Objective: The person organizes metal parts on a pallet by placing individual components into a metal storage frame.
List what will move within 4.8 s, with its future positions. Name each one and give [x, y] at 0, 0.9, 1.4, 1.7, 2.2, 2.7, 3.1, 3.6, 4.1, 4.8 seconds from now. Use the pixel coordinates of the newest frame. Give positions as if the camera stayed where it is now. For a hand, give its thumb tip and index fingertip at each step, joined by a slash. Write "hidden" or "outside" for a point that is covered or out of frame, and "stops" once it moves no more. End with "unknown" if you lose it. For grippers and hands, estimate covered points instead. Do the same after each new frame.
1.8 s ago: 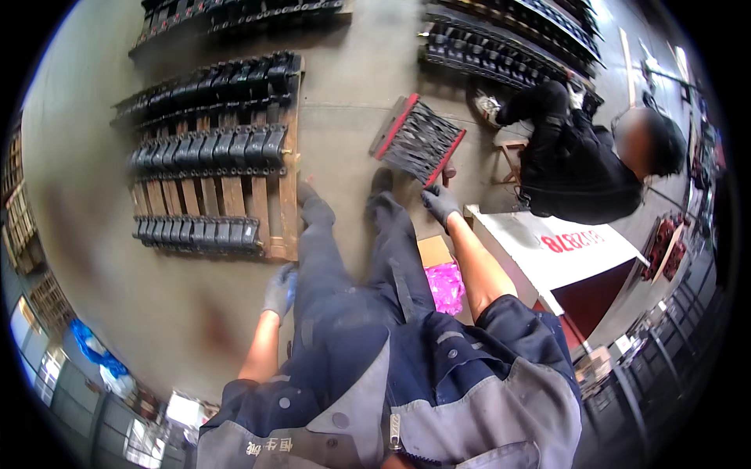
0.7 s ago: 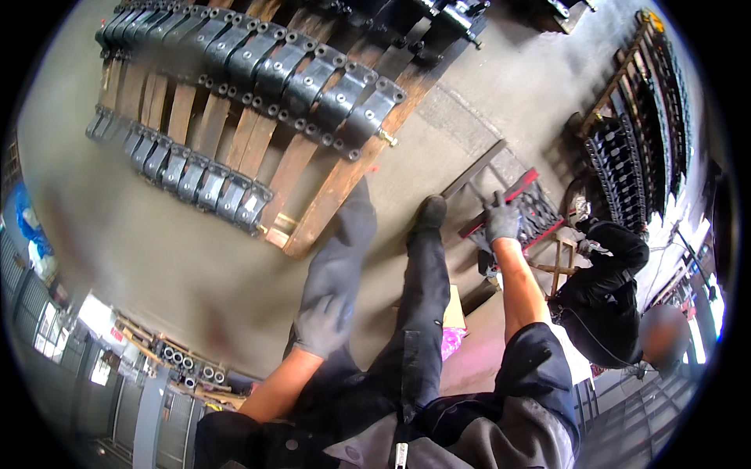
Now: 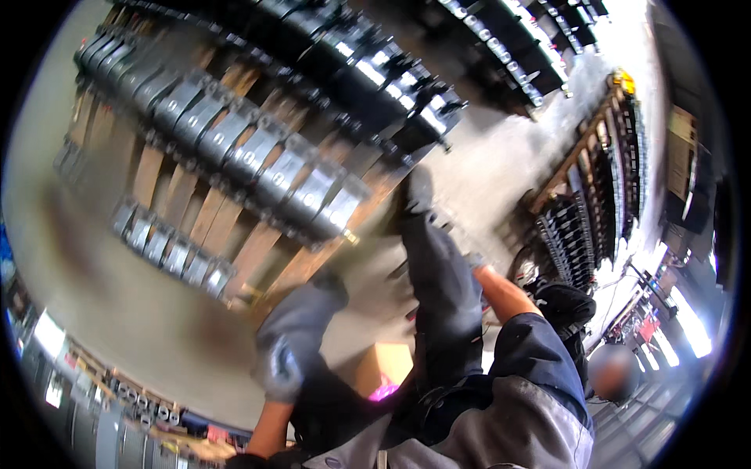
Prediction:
left hand: [285, 353]/[284, 341] [319, 367]/[307, 360] [320, 436]/[296, 435] [331, 452]/[306, 451] [476, 406]/[488, 404] [498, 356]/[502, 350] [497, 392]/[501, 382] [500, 385]/[493, 381] [504, 384]/[508, 375] [502, 388]/[506, 377]
right hand: [461, 279]/[464, 268] [449, 246]/[452, 238] [523, 159]/[519, 148] [578, 236]/[581, 209] [531, 216]/[521, 186] [404, 148]/[409, 127] [411, 162]/[425, 134] [404, 155]/[416, 137] [408, 163]/[424, 138] [375, 169]/[387, 158]

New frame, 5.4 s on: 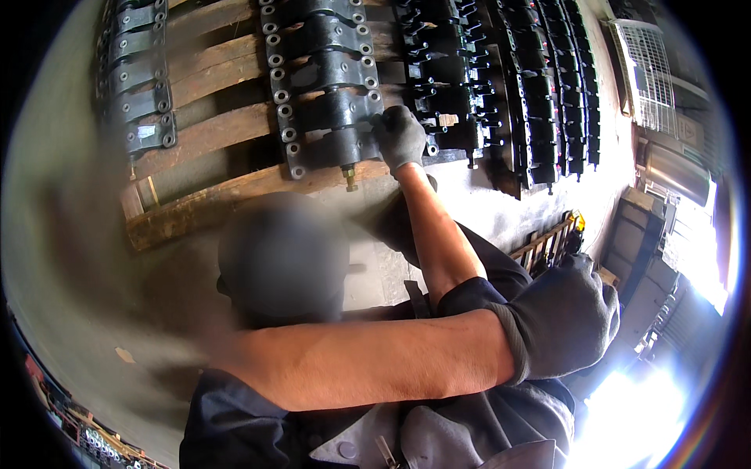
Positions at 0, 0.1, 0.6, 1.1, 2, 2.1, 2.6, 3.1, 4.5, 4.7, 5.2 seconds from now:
black masking plug: hidden hidden hidden hidden hidden hidden hidden [427, 117] [388, 153] stops
left hand: [590, 328]/[591, 314] [587, 330]/[589, 313] [587, 323]/[587, 309] [585, 329]/[587, 313] [582, 326]/[582, 312] [583, 324]/[583, 310] [583, 325]/[583, 312] [579, 323]/[580, 309] [579, 326]/[578, 313] [583, 321]/[582, 308] [591, 315]/[588, 298]
right hand: [374, 117]/[388, 118] [374, 117]/[387, 118] [373, 118]/[387, 117] [387, 128]/[402, 118] [381, 137]/[391, 133] [380, 134]/[389, 129] [381, 135]/[393, 128] [424, 111]/[440, 108] [409, 152]/[424, 144] [427, 114]/[445, 110] [403, 96]/[413, 95]

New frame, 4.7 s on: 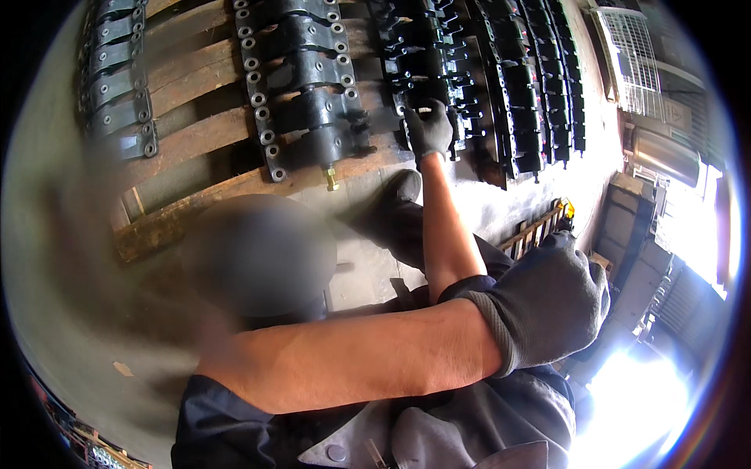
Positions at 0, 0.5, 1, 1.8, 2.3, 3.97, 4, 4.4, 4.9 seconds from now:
black masking plug: hidden [382, 92] [355, 92] stops
black masking plug: hidden hidden hidden [408, 84] [366, 69] [356, 80] stops
left hand: [575, 310]/[573, 297] [583, 304]/[580, 287] [590, 303]/[586, 288] [590, 307]/[587, 294] [595, 298]/[590, 279] [590, 297]/[585, 280] [590, 297]/[585, 280] [586, 298]/[582, 283] [586, 296]/[575, 278]
right hand: [407, 109]/[426, 104] [382, 93]/[393, 91] [356, 93]/[361, 87] [410, 79]/[424, 71] [369, 72]/[378, 67] [356, 99]/[361, 87] [356, 99]/[361, 87] [351, 96]/[357, 89] [398, 72]/[414, 64]

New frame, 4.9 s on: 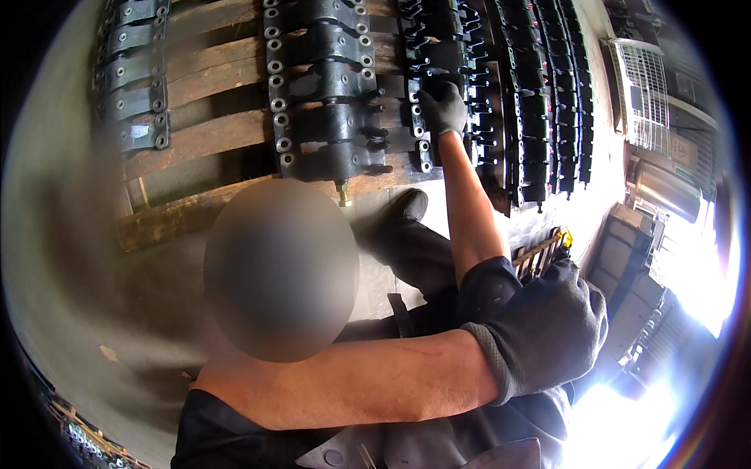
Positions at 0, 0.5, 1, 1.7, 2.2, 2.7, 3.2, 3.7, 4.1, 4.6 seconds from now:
black masking plug: [422, 89] [396, 74] [372, 72] stops
black masking plug: hidden hidden hidden [428, 72] [376, 60] stops
black masking plug: hidden hidden hidden hidden hidden hidden hidden [416, 49] [371, 43] [371, 43]
left hand: [579, 335]/[571, 318] [583, 305]/[573, 289] [604, 269]/[588, 260] [613, 257]/[597, 252] [623, 243]/[604, 233] [614, 249]/[607, 234] [619, 237]/[609, 228] [627, 217]/[607, 207] [617, 224]/[608, 209] [616, 219]/[610, 202]
right hand: [419, 93]/[436, 85] [400, 77]/[407, 74] [374, 73]/[376, 70] [421, 76]/[437, 73] [388, 63]/[386, 54] [381, 59]/[376, 54] [420, 64]/[425, 55] [409, 50]/[421, 47] [377, 45]/[377, 37] [376, 42]/[375, 37]

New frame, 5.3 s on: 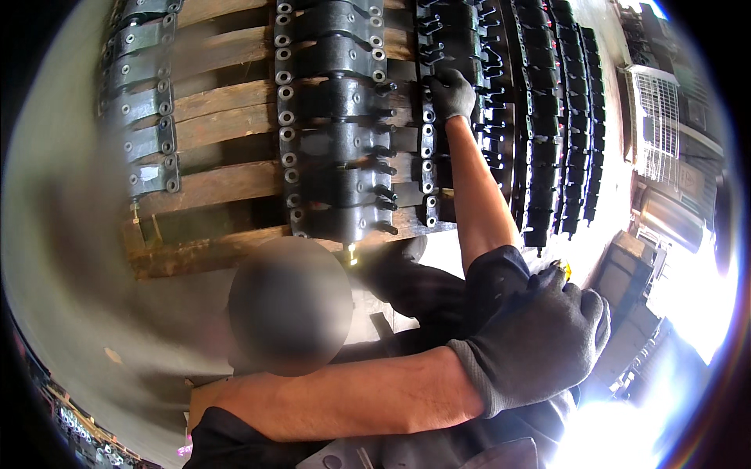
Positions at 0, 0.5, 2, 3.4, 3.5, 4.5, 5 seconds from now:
black masking plug: [429, 79] [386, 72] stops
left hand: [587, 334]/[576, 326] [585, 330]/[585, 311] [593, 320]/[581, 303] [590, 330]/[600, 293] [587, 332]/[597, 296] outside [234, 95]/[235, 112]
right hand: [426, 78]/[437, 72] [390, 73]/[386, 63] [390, 52]/[391, 43] [389, 54]/[382, 37] [402, 58]/[396, 36] [418, 256]/[420, 223] [395, 269]/[389, 230]

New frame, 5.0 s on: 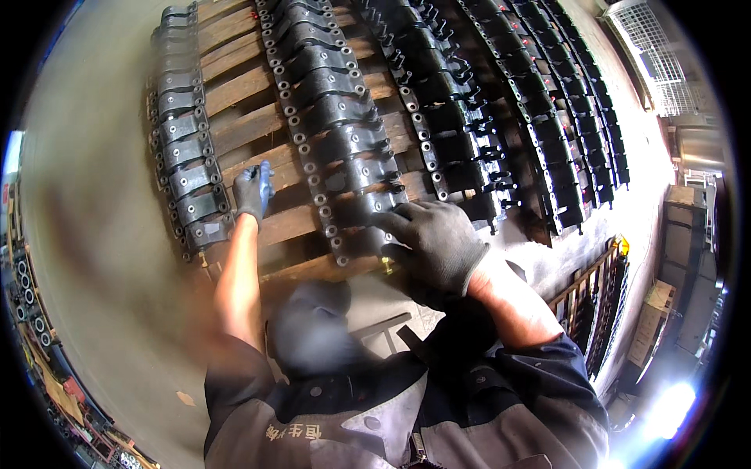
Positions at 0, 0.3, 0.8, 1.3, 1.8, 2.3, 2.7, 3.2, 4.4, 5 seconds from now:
black masking plug: hidden hidden hidden [404, 80] [365, 87] stops
black masking plug: hidden hidden hidden hidden hidden hidden hidden [405, 65] [360, 72] [360, 72]
left hand: [265, 161]/[269, 174] [272, 148]/[281, 162] [279, 157]/[291, 169] stops
right hand: [395, 252]/[381, 222] [409, 225]/[402, 197] [426, 104]/[430, 98] [403, 79]/[404, 74] [369, 86]/[366, 86] [372, 85]/[365, 82] [412, 65]/[420, 58] [400, 64]/[410, 61] [362, 73]/[361, 65] [395, 46]/[399, 39]

